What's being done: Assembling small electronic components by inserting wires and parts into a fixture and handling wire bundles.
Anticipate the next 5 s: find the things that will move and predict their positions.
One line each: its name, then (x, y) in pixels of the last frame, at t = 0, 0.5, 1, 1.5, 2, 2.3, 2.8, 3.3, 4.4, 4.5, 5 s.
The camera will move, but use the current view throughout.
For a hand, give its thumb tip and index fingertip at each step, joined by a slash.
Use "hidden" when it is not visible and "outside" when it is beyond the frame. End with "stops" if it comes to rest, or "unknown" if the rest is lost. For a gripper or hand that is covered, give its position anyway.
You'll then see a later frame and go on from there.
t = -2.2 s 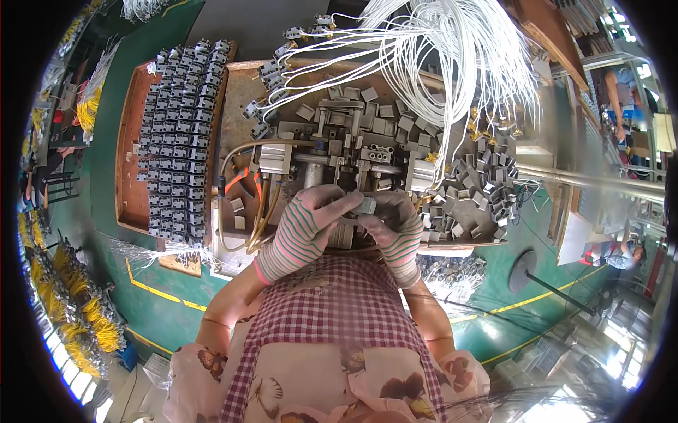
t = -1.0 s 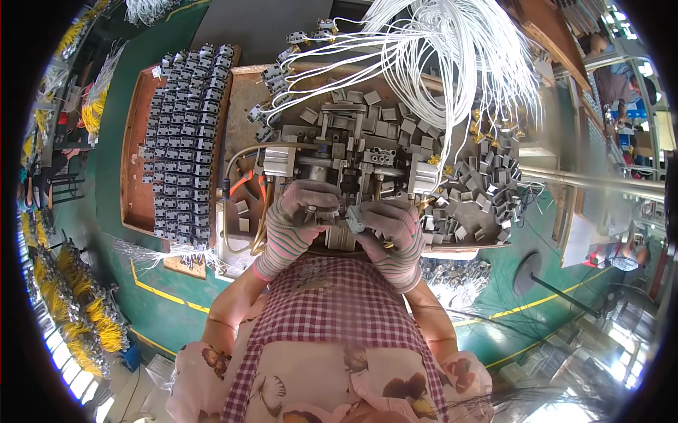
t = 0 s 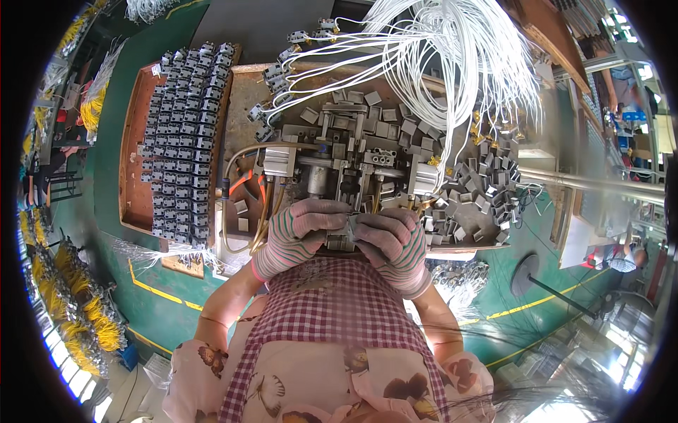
small grey switch block: (351, 226) (349, 228) (350, 234) (348, 230) (356, 222) (355, 222) (354, 222) (356, 220) (350, 207) (339, 202) (344, 203)
left hand: (333, 231)/(338, 222) (327, 233)/(337, 225) (330, 238)/(343, 231) (351, 241)/(342, 201) (352, 235)/(354, 183) (353, 240)/(357, 190) (354, 239)/(364, 197) (363, 239)/(370, 195) (354, 240)/(355, 189) (347, 236)/(347, 184) (348, 232)/(343, 184)
right hand: (360, 240)/(359, 228) (356, 242)/(359, 232) (349, 256)/(362, 235) (338, 246)/(362, 226) (362, 225)/(366, 209) (364, 224)/(367, 211) (365, 225)/(366, 208) (365, 225)/(372, 208) (375, 237)/(377, 218) (406, 235)/(411, 227) (391, 212)/(394, 194)

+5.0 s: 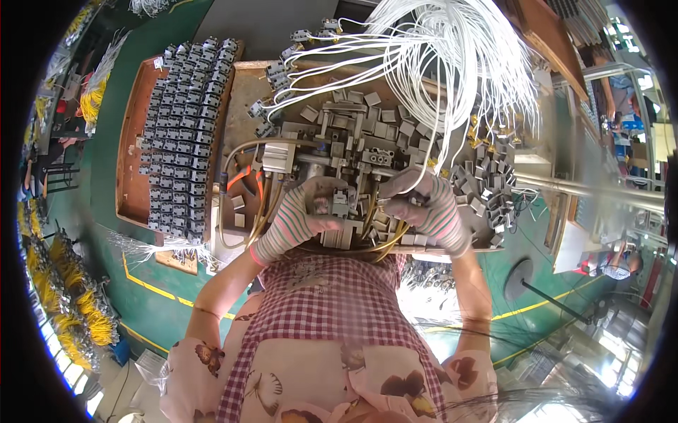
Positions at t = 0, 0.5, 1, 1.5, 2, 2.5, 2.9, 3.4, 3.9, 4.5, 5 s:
small grey switch block: (340, 201) (344, 183) (348, 188) (348, 188) (352, 193) (359, 194) (361, 198) (359, 189) (361, 197) (347, 185) (347, 183)
white wire with brass terminal: (429, 153) (418, 146) (420, 140) (422, 141) (424, 142) (432, 138) (432, 138) (419, 131) (405, 136) (386, 127) (386, 119)
left hand: (344, 230)/(340, 182) (349, 209)/(342, 160) (357, 214)/(350, 151) (354, 213)/(344, 154) (356, 215)/(356, 153) (366, 222)/(361, 155) (367, 223)/(364, 161) (363, 208)/(353, 165) (359, 195)/(354, 174) (330, 204)/(344, 182) (326, 193)/(345, 178)
right hand: (387, 211)/(391, 193) (373, 193)/(362, 174) (364, 188)/(361, 173) (369, 187)/(371, 177) (371, 189)/(373, 179) (376, 193)/(379, 185) (377, 196)/(382, 187) (366, 203)/(366, 175) (350, 216)/(361, 177) (345, 195)/(348, 163) (358, 179)/(372, 136)

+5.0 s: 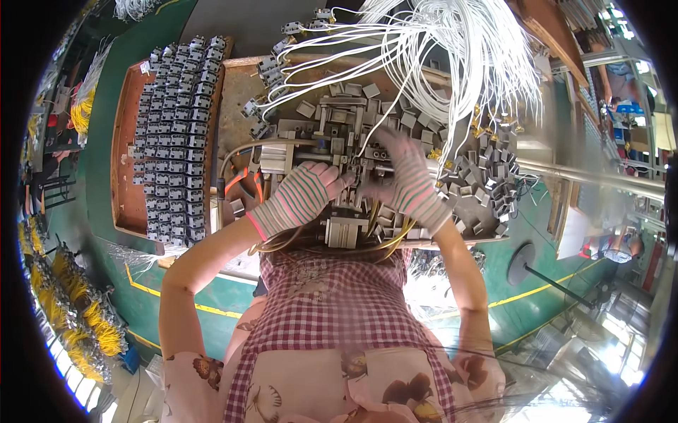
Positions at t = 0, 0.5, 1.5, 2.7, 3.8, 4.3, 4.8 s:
white wire with brass terminal: hidden hidden hidden hidden (424, 154) (438, 165) (436, 164)
left hand: (329, 191)/(347, 175) (333, 202)/(345, 187) (361, 156)/(354, 167) (130, 192)/(129, 184) (351, 255)/(354, 185) (357, 243)/(349, 165) (357, 241)/(354, 172)
right hand: (361, 176)/(374, 131) (350, 194)/(363, 149) (457, 167)/(460, 165) (419, 226)/(426, 214) (370, 223)/(382, 201) (365, 219)/(379, 211) (363, 219)/(365, 211)

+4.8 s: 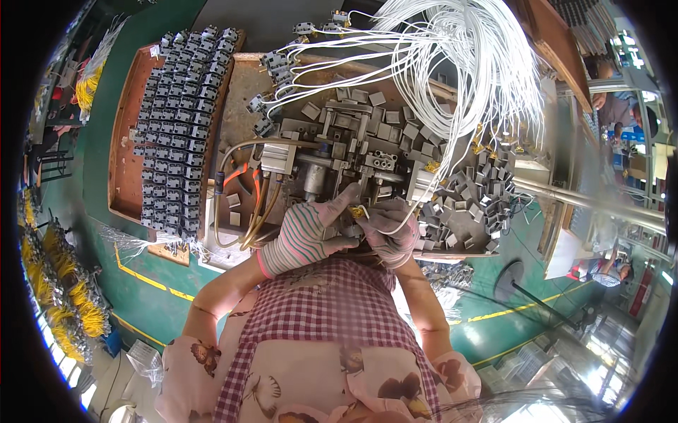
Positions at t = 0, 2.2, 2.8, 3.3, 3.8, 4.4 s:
small grey switch block: (351, 226) (339, 220) (350, 210) (353, 191) (348, 182) (347, 180)
white wire with brass terminal: (434, 177) (429, 169) (410, 153) (402, 134) (401, 117) (395, 118)
left hand: (350, 245)/(354, 178) (342, 242)/(346, 177) (354, 218)/(351, 190) (336, 210)/(343, 180) (323, 196)/(344, 184) (323, 197)/(342, 184)
right hand: (358, 224)/(361, 217) (355, 220)/(361, 207) (346, 233)/(356, 191) (348, 206)/(358, 168) (357, 156)/(367, 150) (344, 191)/(365, 155)

